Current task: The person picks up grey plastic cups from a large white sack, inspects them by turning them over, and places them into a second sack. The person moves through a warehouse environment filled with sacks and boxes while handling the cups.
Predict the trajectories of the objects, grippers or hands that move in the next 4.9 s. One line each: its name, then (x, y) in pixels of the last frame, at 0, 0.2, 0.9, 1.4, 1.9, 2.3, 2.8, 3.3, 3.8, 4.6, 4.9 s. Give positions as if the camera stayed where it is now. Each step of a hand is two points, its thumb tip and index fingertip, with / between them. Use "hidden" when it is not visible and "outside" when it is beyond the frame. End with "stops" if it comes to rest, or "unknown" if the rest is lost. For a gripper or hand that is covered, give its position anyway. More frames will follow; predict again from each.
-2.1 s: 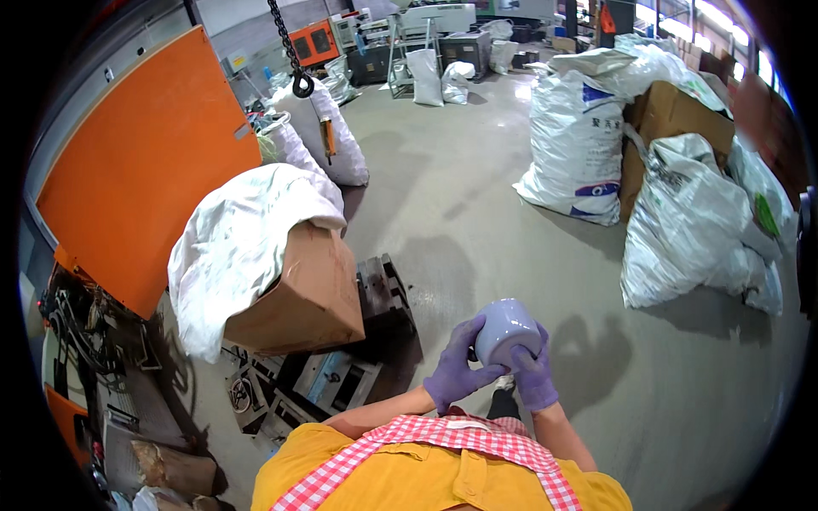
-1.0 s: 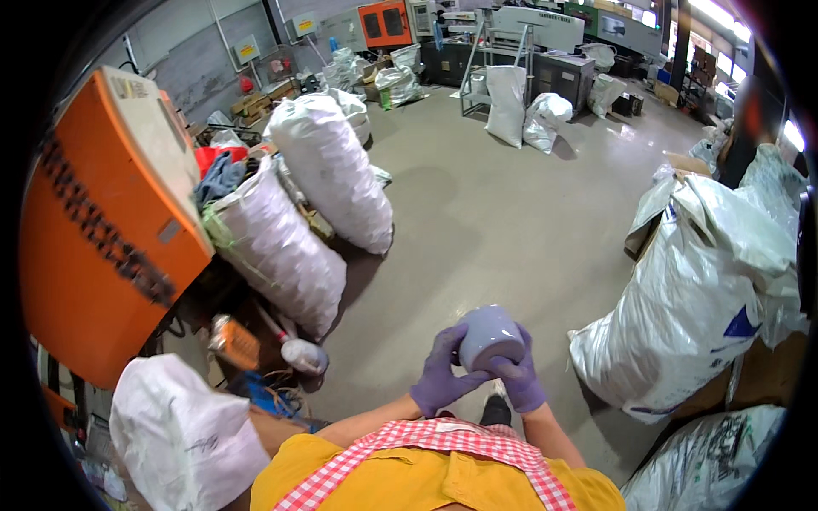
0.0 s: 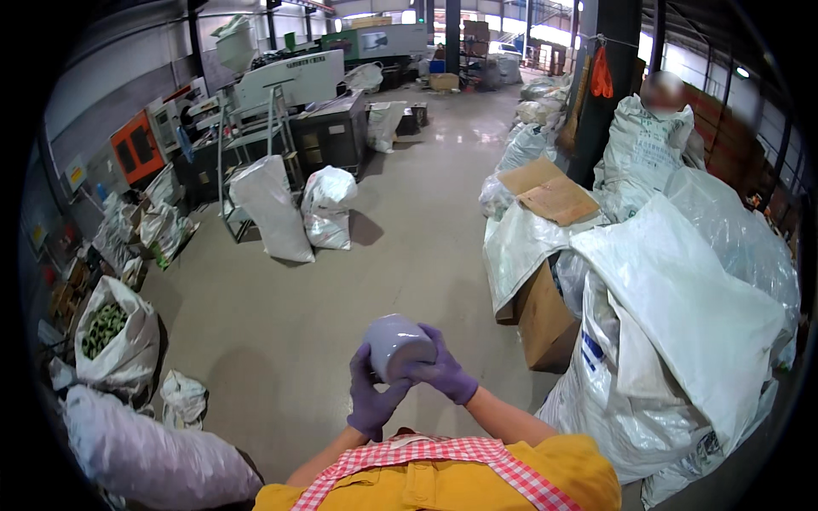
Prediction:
grey plastic cup: (399, 349) (414, 289) (358, 174) (380, 102) (411, 40) (432, 42) (450, 36) (465, 40) (465, 38) (473, 65) (484, 68)
left hand: (409, 381)/(368, 346) (414, 315)/(387, 283) (363, 177)/(342, 172) (374, 107)/(373, 105) (414, 46)/(411, 41) (435, 48)/(432, 43) (457, 46)/(454, 41) (469, 44)/(466, 40) (469, 44)/(466, 40) (477, 70)/(475, 67) (487, 71)/(486, 70)
right hand: (407, 368)/(419, 326) (422, 307)/(433, 281) (372, 175)/(366, 170) (411, 110)/(411, 104) (458, 54)/(457, 48) (465, 54)/(465, 49) (475, 51)/(475, 47) (483, 50)/(483, 48) (488, 49)/(489, 48) (499, 50)/(500, 50) unknown

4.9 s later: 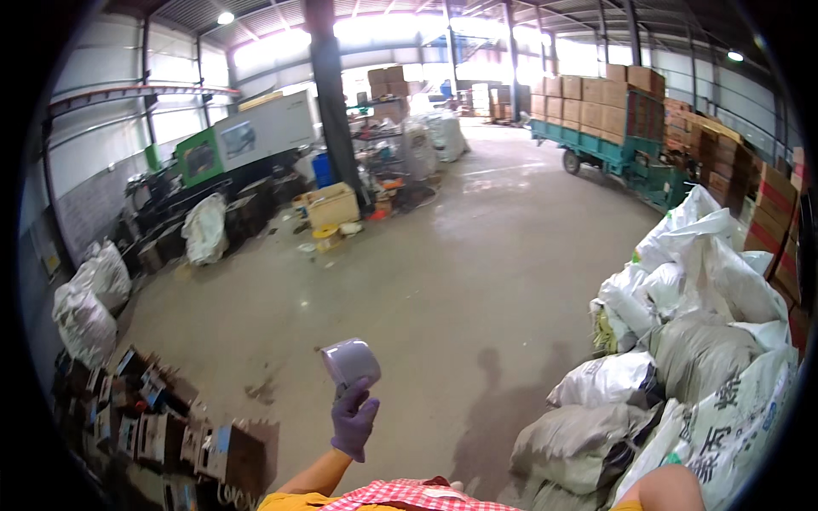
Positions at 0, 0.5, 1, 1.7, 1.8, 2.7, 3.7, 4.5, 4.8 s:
grey plastic cup: (350, 367) (532, 264) (506, 212) (542, 177) (542, 170) (553, 147) (548, 136) stops
left hand: (375, 402)/(367, 383) (514, 263)/(517, 261) (502, 223)/(497, 206) (540, 182)/(537, 173) (540, 175)/(537, 166) (552, 152)/(549, 145) (546, 140)/(544, 134) stops

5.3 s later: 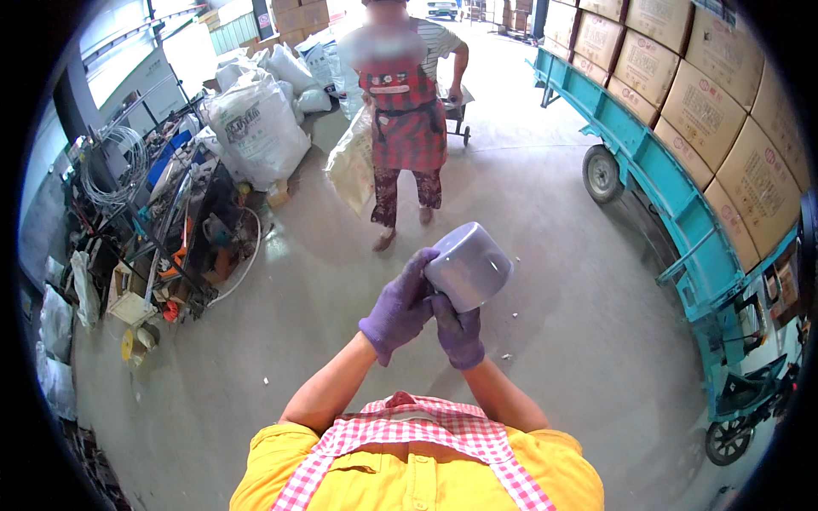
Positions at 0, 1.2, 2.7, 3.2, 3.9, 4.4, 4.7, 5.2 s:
grey plastic cup: (469, 266) (453, 292) (486, 266) (479, 177) (439, 147) (419, 174) (411, 181) (402, 195)
left hand: (439, 299)/(436, 255) (430, 336)/(431, 285) (472, 305)/(459, 255) (476, 201)/(479, 179) (449, 145)/(419, 153) (434, 169)/(403, 183) (426, 179)/(395, 190) (407, 195)/(385, 207)

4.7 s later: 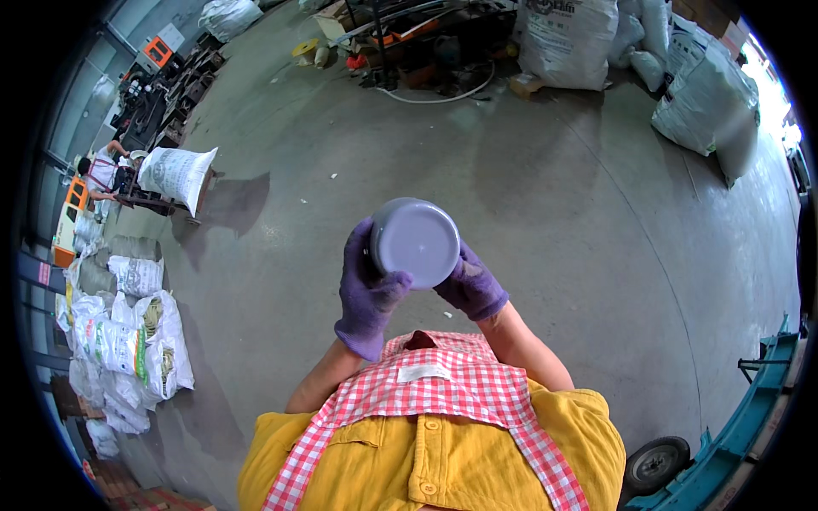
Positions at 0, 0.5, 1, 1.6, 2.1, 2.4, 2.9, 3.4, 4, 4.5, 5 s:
grey plastic cup: (415, 243) (410, 236) (422, 228) (346, 225) (262, 196) (204, 183) (184, 179) (173, 170) (146, 171) (134, 156) (127, 160)
left hand: (409, 276)/(368, 222) (406, 246)/(378, 217) (406, 232)/(390, 209) (336, 234)/(317, 223) (260, 205)/(237, 205) (209, 188)/(186, 197) (193, 180)/(170, 185) (173, 171)/(172, 173) (146, 171)/(145, 174) (128, 160)/(130, 159) (121, 167)/(124, 164)
right hand: (456, 261)/(428, 227) (448, 256)/(435, 211) (454, 239)/(439, 214) (371, 227)/(363, 217) (281, 185)/(276, 183) (225, 171)/(222, 173) (191, 169)/(194, 176) (178, 161)/(179, 166) (152, 165)/(151, 167) (141, 150)/(141, 150) (136, 153)/(136, 154)

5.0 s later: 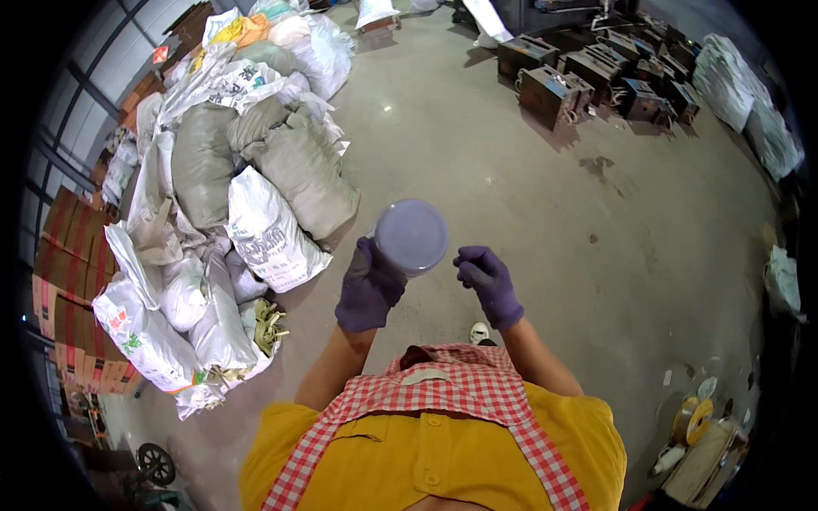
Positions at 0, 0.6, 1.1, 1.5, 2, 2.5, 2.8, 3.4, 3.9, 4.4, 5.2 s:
grey plastic cup: (410, 238) (441, 95) (448, 40) (432, 16) (412, 3) outside outside outside outside outside outside
left hand: (360, 236)/(390, 226) (409, 90)/(431, 89) (426, 38)/(434, 41) (430, 15)/(419, 17) (408, 3)/(403, 4) outside outside outside outside outside/(357, 1) (344, 1)/(344, 4)
right hand: (464, 265)/(461, 252) (465, 109)/(471, 95) (466, 36)/(465, 41) (441, 19)/(446, 12) (418, 5)/(423, 2) outside outside outside outside outside outside

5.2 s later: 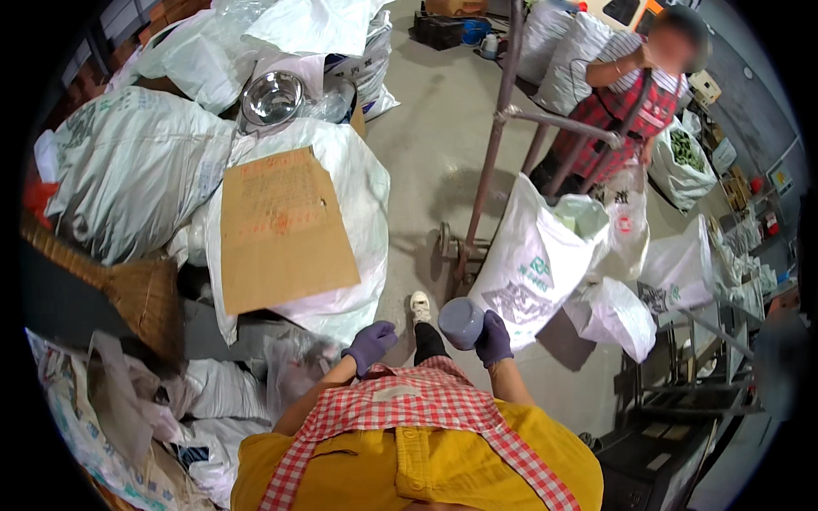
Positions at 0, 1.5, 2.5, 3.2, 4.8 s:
grey plastic cup: (461, 323) (459, 75) outside outside (225, 37)
left hand: (394, 336)/(391, 328) (432, 67)/(430, 70) (408, 15)/(406, 18) (349, 22)/(348, 25) (225, 36)/(225, 38)
right hand: (489, 314)/(485, 311) (471, 70)/(465, 70) outside outside (246, 12)/(246, 13)

